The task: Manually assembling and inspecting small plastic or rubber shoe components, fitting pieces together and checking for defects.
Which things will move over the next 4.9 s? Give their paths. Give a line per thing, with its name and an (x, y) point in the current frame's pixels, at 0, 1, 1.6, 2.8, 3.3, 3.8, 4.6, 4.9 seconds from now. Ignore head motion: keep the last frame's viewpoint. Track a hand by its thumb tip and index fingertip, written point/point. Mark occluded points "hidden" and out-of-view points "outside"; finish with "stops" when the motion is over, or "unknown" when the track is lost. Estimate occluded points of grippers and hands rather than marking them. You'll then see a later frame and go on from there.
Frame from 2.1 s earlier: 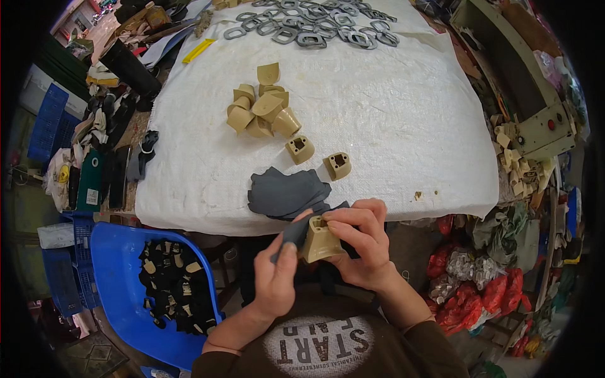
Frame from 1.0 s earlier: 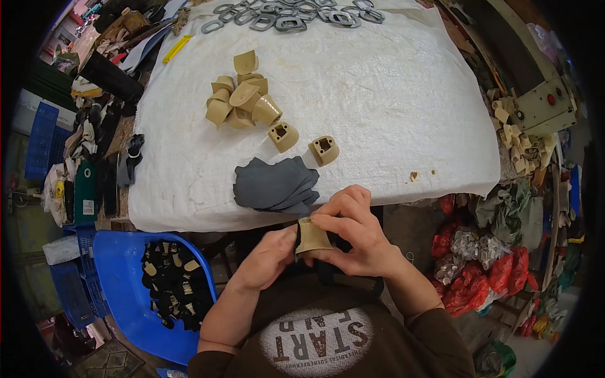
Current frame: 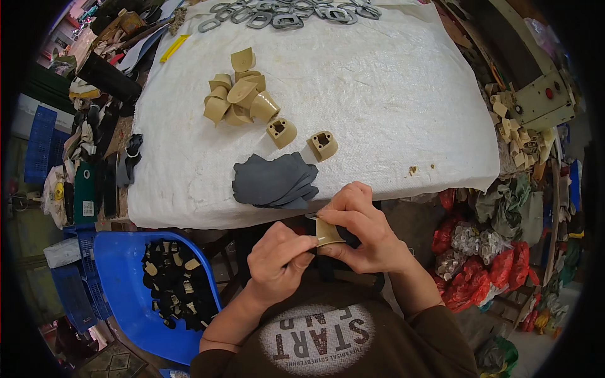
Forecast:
tan plastic shoe heel: (327, 233) (305, 232) (296, 223) (321, 242) (311, 232) (314, 232) (310, 232) (315, 235)
dark gray heel cover piece: (340, 234) (319, 223) (309, 219) (315, 227) (319, 220) (320, 216) (314, 226) (313, 227)
left hand: (320, 253)/(314, 240) (313, 241)/(309, 209) (307, 231)/(303, 214) (315, 237)/(323, 203) (289, 210)/(333, 223) (293, 211)/(331, 235) (301, 225)/(318, 211) (308, 229)/(315, 211)
right hand: (321, 253)/(323, 219) (327, 235)/(326, 227) (316, 243)/(315, 220) (315, 230)/(307, 203) (327, 240)/(317, 230) (321, 230)/(321, 224) (317, 248)/(303, 219) (319, 235)/(309, 219)

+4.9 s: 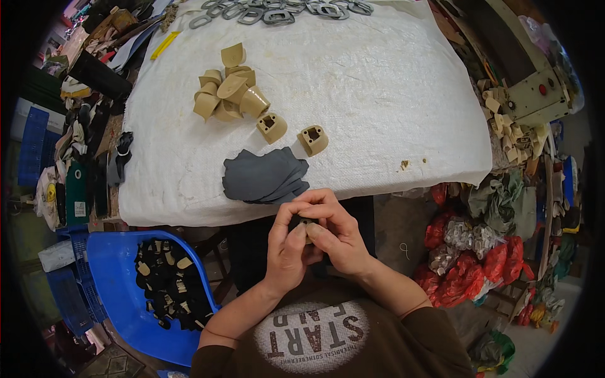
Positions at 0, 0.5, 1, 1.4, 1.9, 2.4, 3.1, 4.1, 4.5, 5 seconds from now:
tan plastic shoe heel: (306, 231) (318, 246) (301, 233) (293, 219) (302, 222) (296, 226) (311, 241) (295, 230) (236, 242) (166, 276)
dark gray heel cover piece: (304, 222) (308, 244) (306, 229) (293, 211) (301, 210) (289, 213) (310, 227) (293, 216) (229, 230) (165, 274)
left hand: (299, 225)/(306, 207) (320, 255)/(327, 216) (290, 216)/(306, 211) (304, 219)/(276, 180) (298, 225)/(299, 190) (297, 218)/(278, 188) (307, 243)/(310, 208) (283, 225)/(293, 205) (216, 244)/(232, 214) (172, 273)/(157, 267)
right hand: (310, 230)/(300, 215) (307, 225)/(311, 235) (312, 230)/(288, 206) (301, 237)/(307, 190) (310, 230)/(302, 189) (305, 230)/(316, 203) (320, 212)/(309, 205) (303, 223)/(284, 205) (377, 319)/(327, 315) (286, 225)/(277, 210)

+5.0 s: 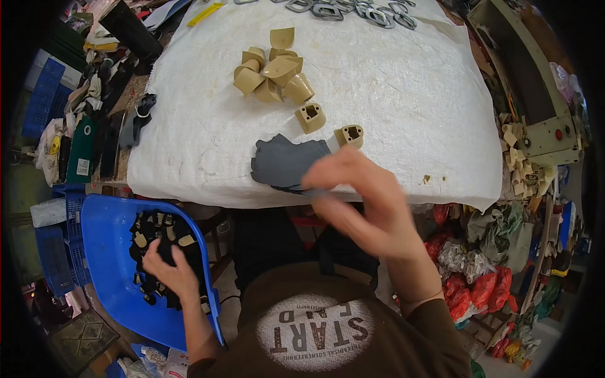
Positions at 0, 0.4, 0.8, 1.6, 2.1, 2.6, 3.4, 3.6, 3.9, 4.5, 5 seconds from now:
tan plastic shoe heel: (350, 137) (350, 137) (350, 137) (349, 134) (384, 170) (332, 222) (335, 209) (330, 207) (332, 207) (332, 229) (342, 224)
dark gray heel cover piece: (286, 161) (279, 160) (280, 155) (298, 173) (294, 186) (297, 197) (307, 200) (309, 202) (318, 212) (347, 234) (356, 227)
left hand: (173, 249)/(158, 240) (208, 219)/(198, 204) (274, 204)/(278, 196) (281, 169)/(306, 155) (272, 185)/(299, 167) (297, 204)/(324, 177) (291, 205)/(314, 180) (302, 207)/(317, 185) (325, 215)/(320, 181) (327, 228)/(345, 220) (327, 244)/(323, 225)
right hand: (333, 218)/(327, 201) (301, 171)/(300, 168) (299, 162)/(301, 160) (337, 153)/(350, 129) (366, 183)/(388, 148) (325, 238)/(347, 206) (334, 225)/(344, 193) (337, 224)/(337, 195) (342, 220)/(337, 204) (330, 249)/(330, 217) (332, 242)/(342, 207)

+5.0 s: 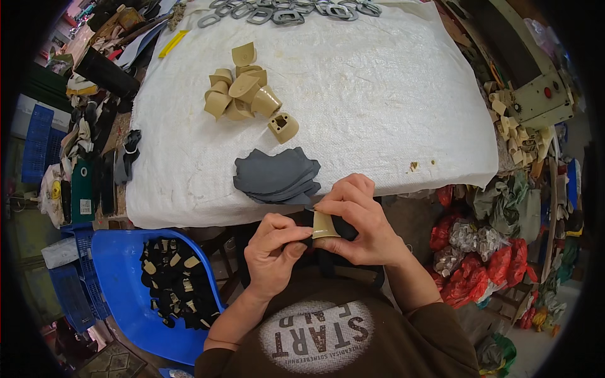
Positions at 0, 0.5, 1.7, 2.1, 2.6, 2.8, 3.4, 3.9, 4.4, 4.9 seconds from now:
tan plastic shoe heel: (324, 228) (319, 230) (290, 217) (312, 231) (326, 236) (316, 231) (315, 228) (309, 231) (314, 234) (312, 240)
dark gray heel cover piece: (342, 228) (297, 239) (301, 212) (324, 228) (316, 224) (335, 229) (323, 221) (315, 225) (306, 233) (302, 239)
left hand: (310, 249)/(306, 231) (303, 261)/(289, 228) (302, 224)/(292, 203) (301, 234)/(309, 194) (321, 240)/(321, 197) (306, 230)/(315, 194) (298, 214)/(328, 206) (304, 230)/(316, 203) (309, 246)/(313, 207) (314, 253)/(319, 206)
right hand: (318, 246)/(320, 211) (320, 245)/(313, 222) (313, 236)/(306, 215) (336, 225)/(330, 187) (321, 227)/(311, 197) (320, 222)/(309, 194) (331, 253)/(324, 223) (308, 248)/(299, 212) (319, 224)/(300, 216) (308, 221)/(300, 229)

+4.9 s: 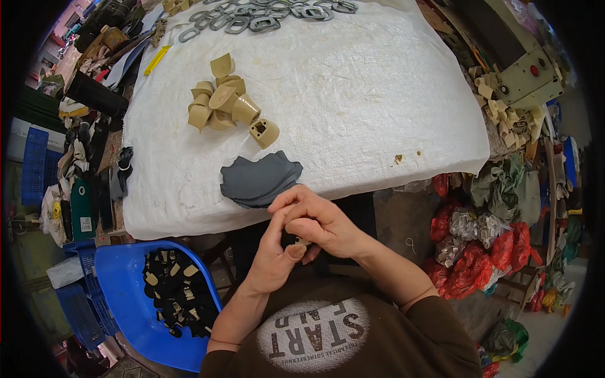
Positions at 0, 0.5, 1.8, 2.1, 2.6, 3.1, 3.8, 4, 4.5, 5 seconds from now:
tan plastic shoe heel: (299, 240) (290, 212) (297, 230) (293, 233) (179, 265) hidden hidden hidden hidden hidden
tan plastic shoe heel: (264, 132) (264, 132) (264, 132) (264, 132) (264, 132) (264, 132) (264, 132) (264, 132) (271, 127) (332, 142)
dark gray heel cover piece: (289, 239) (300, 205) (296, 214) (290, 218) (178, 261) hidden hidden hidden hidden hidden
dark gray heel cover piece: (260, 176) (260, 176) (260, 176) (260, 176) (260, 176) (250, 179) (291, 134) (259, 175) (242, 188) (259, 189)
left hand: (299, 252)/(305, 206) (310, 230)/(277, 191) (284, 227)/(302, 205) (278, 226)/(292, 204) (180, 263)/(170, 255) (209, 238)/(199, 226) (264, 212)/(256, 190) (267, 205)/(247, 183) (223, 198)/(246, 176) (237, 196)/(258, 173)
right hand: (293, 222)/(287, 230) (295, 223)/(293, 186) (318, 212)/(282, 209) (300, 228)/(281, 207) (282, 188)/(277, 176) (268, 185)/(267, 176) (307, 143)/(308, 144) (288, 176)/(287, 171) (262, 137)/(273, 118) (326, 149)/(331, 124)

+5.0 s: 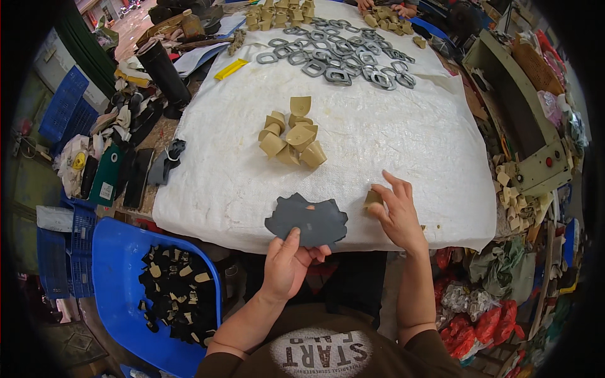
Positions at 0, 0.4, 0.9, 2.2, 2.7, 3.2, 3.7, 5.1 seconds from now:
tan plastic shoe heel: (374, 201) (380, 223) (340, 267) (330, 250) (347, 257) (359, 262) (340, 276) (333, 260)
dark gray heel cover piece: (306, 225) (302, 233) (305, 247) (315, 249) (316, 249) (319, 262) (309, 252) (317, 258)
left hand: (292, 225)/(312, 211) (287, 238)/(306, 219) (305, 255)/(324, 232) (316, 257)/(319, 235) (293, 244)/(315, 232) (313, 257)/(327, 244) (310, 255)/(322, 234) (316, 257)/(327, 243)
right hand: (369, 206)/(377, 186) (368, 234)/(384, 204) (329, 279)/(350, 252) (331, 263)/(336, 241) (339, 276)/(352, 242) (363, 278)/(361, 242) (330, 290)/(349, 260) (343, 268)/(342, 256)

